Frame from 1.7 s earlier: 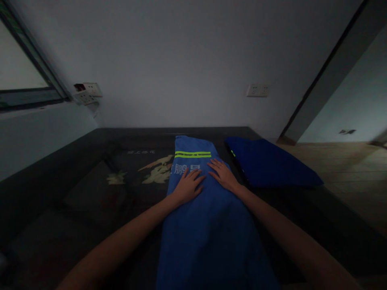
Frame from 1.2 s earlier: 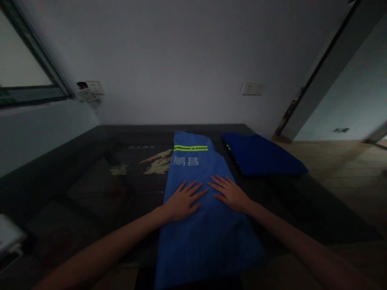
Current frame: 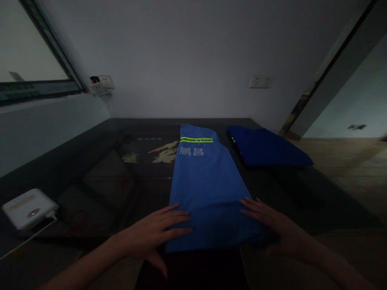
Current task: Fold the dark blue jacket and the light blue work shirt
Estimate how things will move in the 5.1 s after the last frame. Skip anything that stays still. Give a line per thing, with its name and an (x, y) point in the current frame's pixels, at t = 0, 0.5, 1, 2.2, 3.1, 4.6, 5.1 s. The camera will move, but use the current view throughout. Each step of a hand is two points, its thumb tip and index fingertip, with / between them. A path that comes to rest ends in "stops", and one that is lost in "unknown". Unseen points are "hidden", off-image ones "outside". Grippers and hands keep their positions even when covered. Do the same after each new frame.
light blue work shirt: (208, 192) (204, 190) (204, 183) (203, 196) (207, 194) stops
left hand: (171, 267)/(194, 232) (174, 236)/(189, 223) (175, 221)/(184, 214) (169, 232)/(192, 229) (172, 237)/(193, 215) (169, 238)/(187, 237) (169, 241)/(184, 238)
right hand: (260, 250)/(243, 211) (256, 233)/(241, 220) (252, 235)/(243, 214) (253, 230)/(234, 226) stops

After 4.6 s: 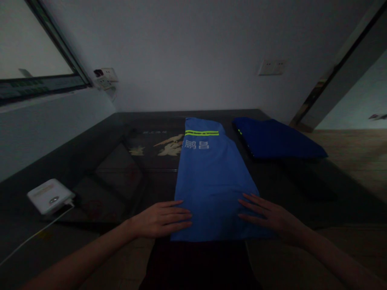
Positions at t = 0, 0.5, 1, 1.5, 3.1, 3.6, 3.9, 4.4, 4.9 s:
light blue work shirt: (213, 185) (213, 185) (213, 186) (213, 186) (214, 152) (209, 168) stops
left hand: (177, 226)/(194, 226) (177, 229)/(191, 227) (174, 232)/(187, 229) (173, 226)/(193, 223) (181, 115)/(182, 119) unknown

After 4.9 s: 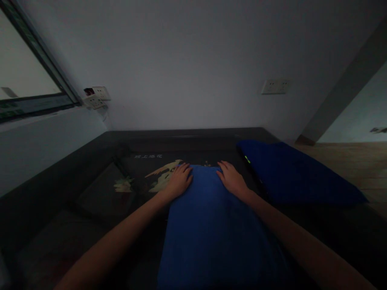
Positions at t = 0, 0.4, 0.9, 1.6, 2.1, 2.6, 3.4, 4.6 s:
light blue work shirt: (213, 226) (213, 226) (213, 226) (213, 226) (213, 226) (213, 220) (213, 216) (213, 220)
left hand: (191, 176)/(193, 169) (192, 180)/(191, 168) (188, 180)/(187, 170) (194, 224)/(201, 207) (175, 233)/(179, 221) outside/(165, 270) (170, 271)/(168, 261) (166, 278)/(166, 281)
right hand: (218, 171)/(218, 163) (219, 179)/(219, 167) (224, 176)/(223, 163) (243, 221)/(234, 201) (289, 256)/(285, 254) outside/(283, 279) (290, 269)/(294, 273) (296, 276)/(291, 270)

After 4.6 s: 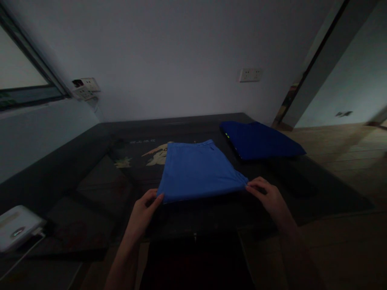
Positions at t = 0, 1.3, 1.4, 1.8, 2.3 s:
left hand: (164, 194)/(164, 201) (165, 196)/(157, 182) (165, 197)/(158, 184) (162, 204)/(160, 204) (166, 200)/(163, 198)
right hand: (245, 186)/(245, 188) (246, 179)/(246, 185) (247, 181)/(246, 186) (249, 192)/(250, 196) (244, 188)/(247, 191)

